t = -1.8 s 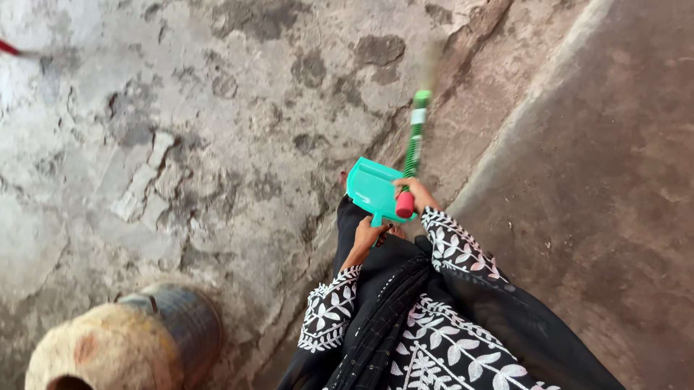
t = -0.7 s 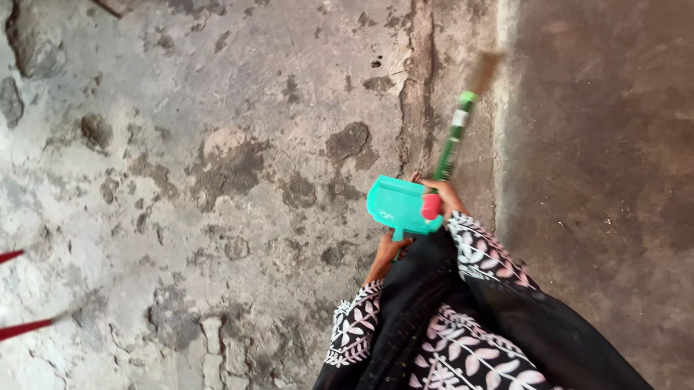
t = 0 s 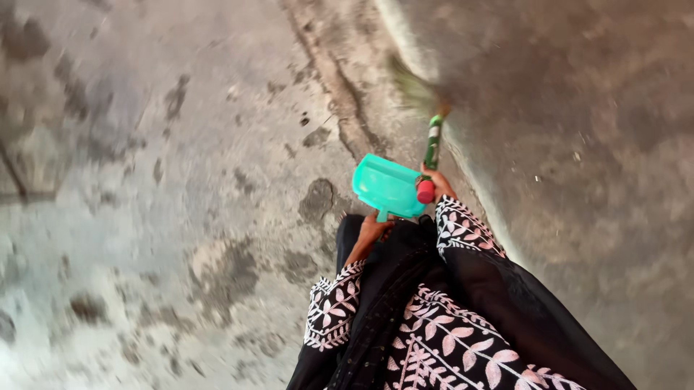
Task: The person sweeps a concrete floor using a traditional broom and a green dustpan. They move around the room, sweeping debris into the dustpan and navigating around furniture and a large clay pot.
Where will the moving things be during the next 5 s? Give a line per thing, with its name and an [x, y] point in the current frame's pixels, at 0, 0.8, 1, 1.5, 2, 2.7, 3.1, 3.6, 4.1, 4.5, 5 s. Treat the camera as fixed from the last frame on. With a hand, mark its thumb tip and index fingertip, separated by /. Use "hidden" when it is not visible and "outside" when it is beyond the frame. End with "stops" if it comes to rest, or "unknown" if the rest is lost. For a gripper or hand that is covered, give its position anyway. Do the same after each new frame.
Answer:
grass broom with green handle: [434, 133] [525, 250] [490, 303] [496, 234] [545, 230] [447, 190] [475, 198] [420, 224] [460, 193] [411, 202] [429, 135]
green plastic dustpan: [388, 186] [426, 233] [416, 256] [421, 244] [432, 272] [383, 208] [383, 207] [362, 215] [373, 201] [363, 192] [351, 166]
left hand: [395, 221]/[391, 216] [382, 244]/[384, 237] [378, 261]/[381, 253] [396, 263]/[396, 256] [397, 270]/[398, 262] [351, 224]/[354, 218] [348, 223]/[350, 215] [334, 229]/[339, 224] [340, 217]/[348, 209] [331, 209]/[336, 206] [322, 191]/[327, 184]
right hand: [417, 159]/[417, 166] [442, 237]/[440, 240] [448, 274]/[440, 274] [433, 232]/[432, 236] [447, 235]/[456, 242] [379, 196]/[382, 204] [386, 200]/[393, 213] [368, 212]/[366, 217] [379, 197]/[382, 207] [368, 184]/[363, 190] [351, 155]/[358, 170]

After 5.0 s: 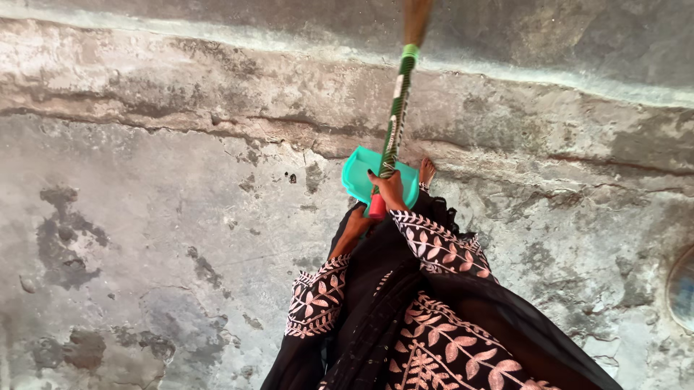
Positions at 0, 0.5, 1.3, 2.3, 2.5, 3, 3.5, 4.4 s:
grass broom with green handle: [401, 90] [382, 152] [467, 77] [447, 16] outside [608, 60] outside [622, 9]
green plastic dustpan: [375, 178] [356, 192] [403, 165] [428, 123] [455, 109] [482, 119] [465, 96] [538, 50]
left hand: [380, 218]/[375, 209] [368, 226]/[366, 222] [402, 202]/[398, 197] [430, 162]/[424, 159] [448, 152]/[442, 146] [466, 157]/[463, 150] [463, 137]/[454, 134] [518, 80]/[513, 76]
right hand: [368, 172]/[383, 174] [354, 183]/[359, 192] [420, 162]/[430, 162] [422, 110]/[431, 109] [443, 101]/[458, 99] [526, 96]/[525, 101] [453, 87]/[459, 83] [554, 41]/[553, 51]

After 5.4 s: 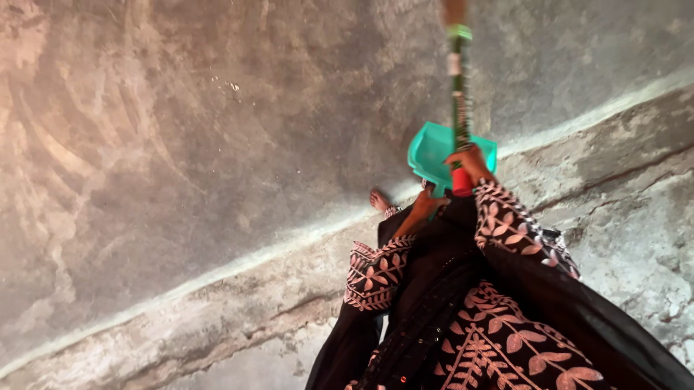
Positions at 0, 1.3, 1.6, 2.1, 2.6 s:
grass broom with green handle: [458, 70] [504, 20] [529, 26] [369, 2] outside
green plastic dustpan: [445, 157] [452, 109] [453, 94] [425, 69] outside
left hand: [453, 197]/[448, 192] [456, 150]/[451, 143] [463, 127]/[456, 125] [450, 96]/[443, 97] [474, 28]/[467, 27]
right hand: [446, 159]/[451, 158] [456, 103]/[464, 101] [477, 71]/[479, 75] [418, 77]/[420, 67] outside

